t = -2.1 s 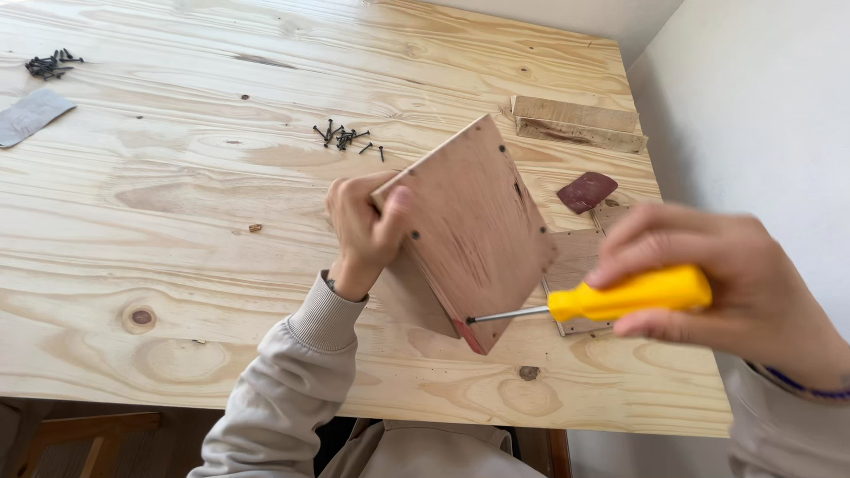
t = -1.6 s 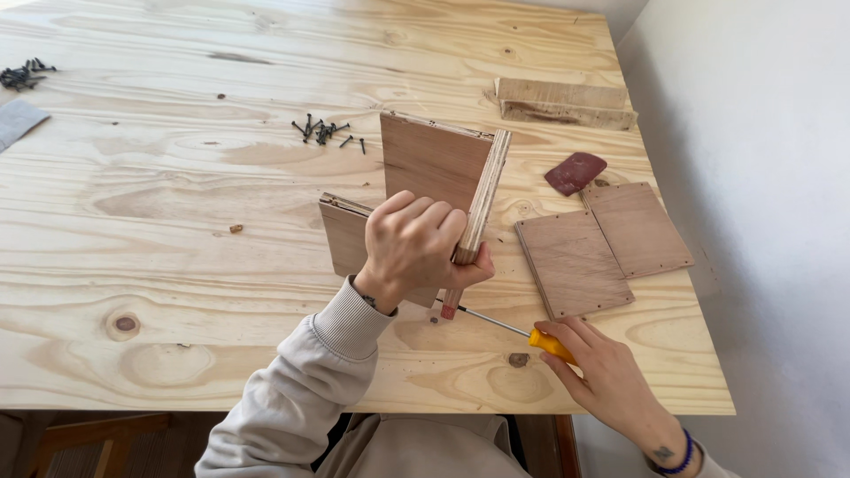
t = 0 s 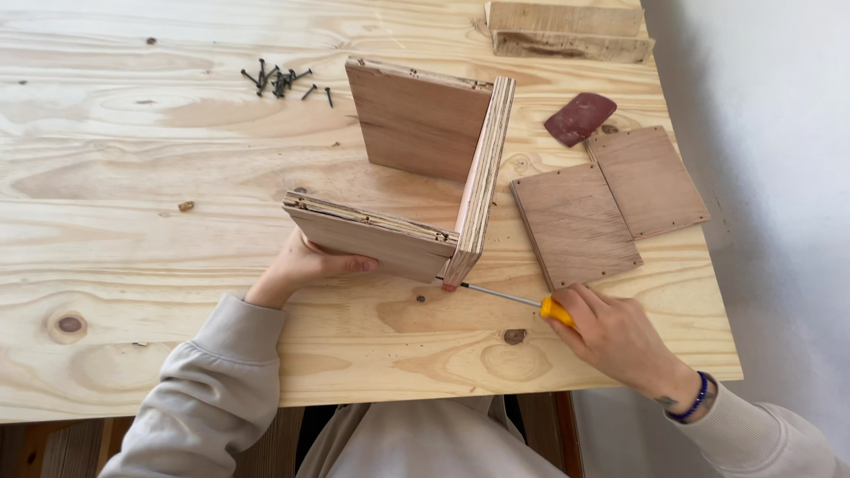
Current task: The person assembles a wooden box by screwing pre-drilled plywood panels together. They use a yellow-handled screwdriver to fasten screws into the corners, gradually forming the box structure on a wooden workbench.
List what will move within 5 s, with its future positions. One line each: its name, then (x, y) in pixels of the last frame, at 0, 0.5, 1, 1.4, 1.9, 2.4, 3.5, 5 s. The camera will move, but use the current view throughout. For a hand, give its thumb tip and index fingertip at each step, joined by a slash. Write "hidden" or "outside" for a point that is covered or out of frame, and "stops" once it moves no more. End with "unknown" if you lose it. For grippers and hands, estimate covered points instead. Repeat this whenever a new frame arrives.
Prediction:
yellow-handled screwdriver: (543, 307) (546, 306) (549, 304) (549, 319) (548, 308) (553, 311) (544, 353) (557, 305)
left hand: (370, 267)/(361, 240) (378, 278)/(363, 240) (379, 282)/(367, 240) (384, 280)/(371, 240) (380, 281)/(368, 242) (380, 285)/(370, 245) (384, 284)/(375, 252) (386, 282)/(377, 249)
right hand: (550, 315)/(563, 303) (542, 312)/(562, 295) (545, 316)/(563, 303) (559, 336)/(556, 342) (548, 318)/(562, 307) (566, 319)/(568, 337) (557, 321)/(543, 345) (566, 315)/(571, 308)

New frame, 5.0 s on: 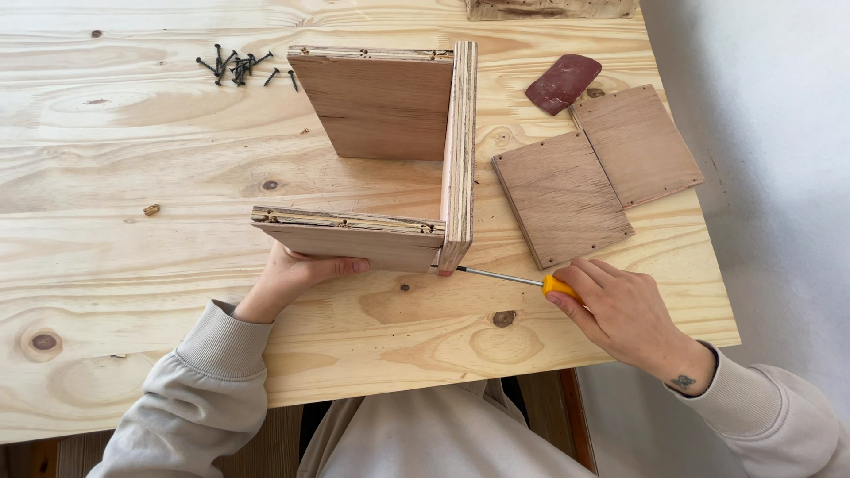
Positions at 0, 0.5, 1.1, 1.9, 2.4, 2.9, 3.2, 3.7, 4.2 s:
right hand: (554, 294)/(559, 286) (552, 287)/(555, 268) (553, 292)/(555, 276) (558, 289)/(560, 270) (557, 292)/(564, 275) (563, 296)/(571, 281) (561, 295)/(560, 284) (573, 275)/(550, 289) (566, 283)/(551, 295)

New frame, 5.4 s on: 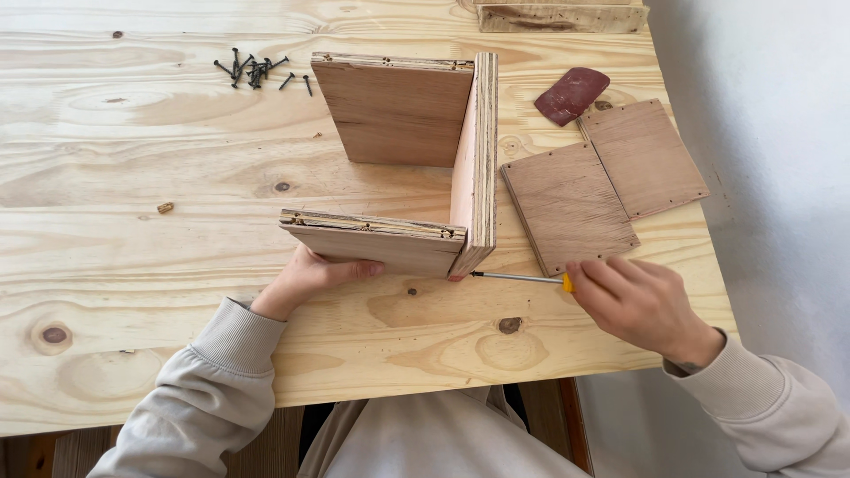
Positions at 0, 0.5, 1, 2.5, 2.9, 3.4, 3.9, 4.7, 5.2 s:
partly assembled plywood box: (420, 161) (421, 162) (422, 162) (422, 161) (426, 160) (437, 159) (429, 162) stops
left hand: (381, 277)/(372, 253) (382, 270)/(371, 244) (384, 268)/(369, 241) (375, 259)/(368, 233) (384, 268)/(371, 238) (391, 267)/(374, 228) (377, 268)/(366, 229) (384, 264)/(368, 222) (380, 263)/(368, 222)
right hand: (575, 285)/(574, 275) (574, 311)/(563, 310) (570, 297)/(570, 276) (578, 301)/(573, 287) (573, 305)/(574, 292) (577, 302)/(577, 289) (570, 301)/(572, 284) stops

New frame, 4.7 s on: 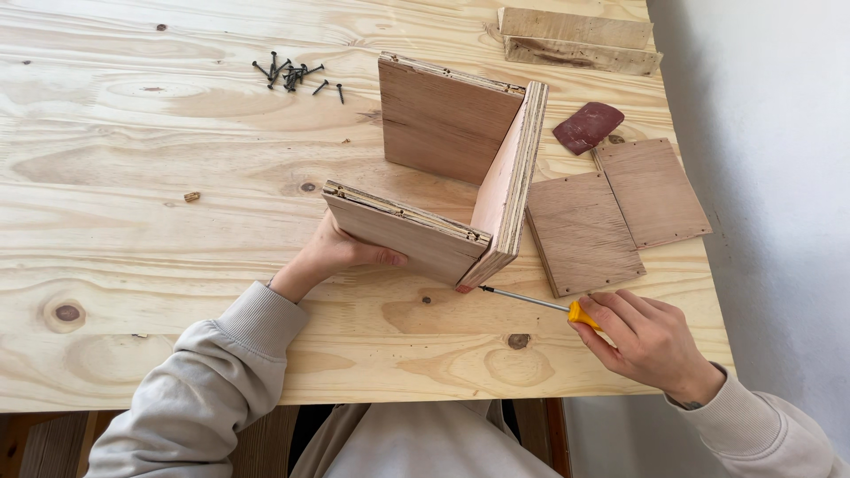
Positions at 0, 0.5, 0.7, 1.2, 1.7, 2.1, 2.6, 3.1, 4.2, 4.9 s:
yellow-handled screwdriver: (570, 311) (569, 312) (570, 313) (567, 318) (572, 312) (589, 304) (573, 314) (556, 327) (565, 329) (565, 331)
left hand: (401, 268)/(390, 226) (400, 266)/(390, 226) (402, 268)/(394, 231) (406, 276)/(396, 238) (409, 277)/(397, 241) (405, 275)/(393, 240) (404, 274)/(395, 242) (383, 281)/(376, 249) (400, 284)/(392, 256) (392, 281)/(388, 243)
right hand: (579, 317)/(582, 304) (575, 320)/(586, 308) (576, 325)/(590, 311) (578, 329)/(578, 321) (589, 331)/(587, 305) (594, 316)/(603, 299) (582, 323)/(591, 310) (556, 336)/(573, 322) (572, 331)/(577, 346) (567, 342)/(577, 315)

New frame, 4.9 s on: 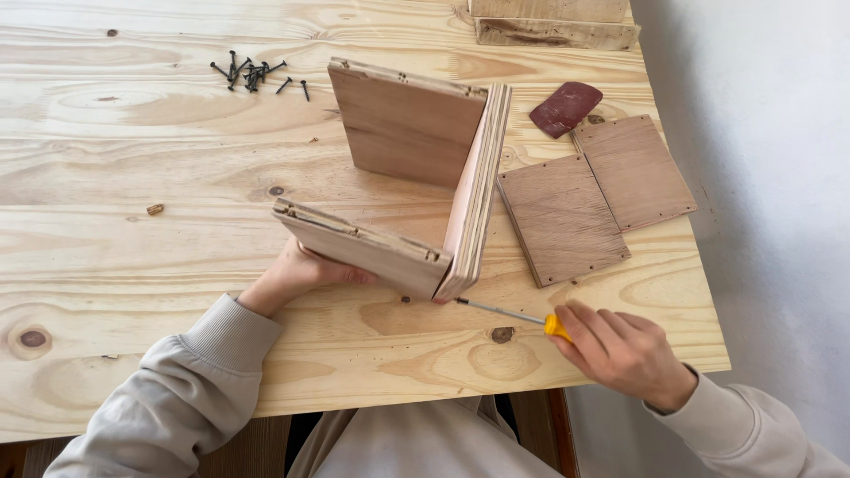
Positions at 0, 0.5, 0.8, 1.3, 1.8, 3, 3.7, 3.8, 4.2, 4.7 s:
partly assembled plywood box: (417, 179) (417, 199) (419, 200) (417, 199) (418, 199) (430, 204) stops
yellow-handled screwdriver: (546, 323) (545, 349) (546, 352) (544, 345) (547, 348) (547, 355) (552, 350) (550, 353) (553, 352) (559, 345)
left hand: (368, 283)/(362, 244) (368, 308)/(360, 278) (366, 309)/(358, 265) (367, 306)/(359, 273) (373, 309)/(367, 282) (375, 313)/(368, 274) (377, 313)/(371, 286) (378, 312)/(370, 284) (384, 314)/(368, 292) (387, 313)/(374, 296)
right hand: (549, 334)/(557, 306) (548, 365)/(561, 347) (547, 360)/(565, 378) (558, 362)/(571, 351) (552, 354)/(560, 362) (547, 377)/(559, 361) (560, 359)/(570, 340) (553, 363)/(567, 343) (558, 355)/(571, 367) (562, 353)/(575, 329)

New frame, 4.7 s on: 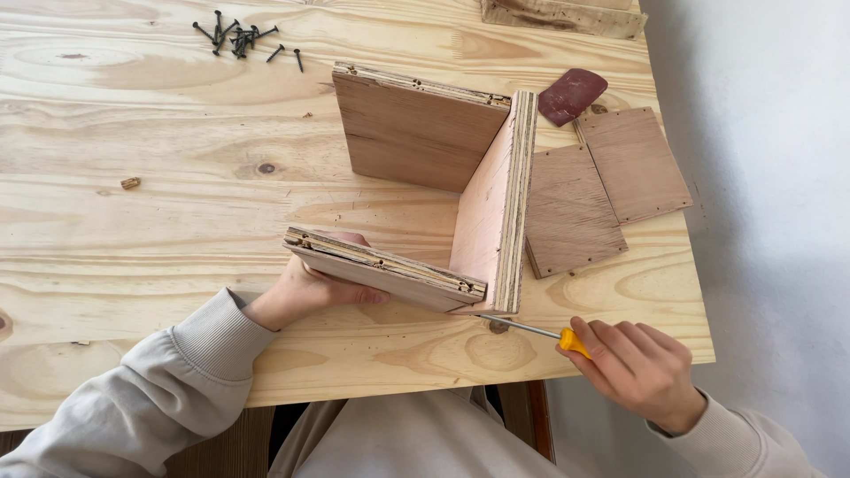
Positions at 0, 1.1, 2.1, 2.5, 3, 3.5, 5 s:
yellow-handled screwdriver: (560, 337) (554, 351) (543, 353) (548, 349) (548, 349) (549, 343) (541, 341)
left hand: (386, 301)/(373, 282) (374, 306)/(371, 270) (377, 307)/(365, 265) (381, 302)/(366, 277) (376, 304)/(368, 264) (380, 303)/(370, 277) (374, 300)/(362, 262)
right hand: (562, 346)/(577, 322) (556, 359)/(571, 340) (543, 386)/(549, 354) (548, 359)/(564, 336) (550, 357)/(565, 372) (556, 356)/(567, 345) (536, 352)/(557, 340)

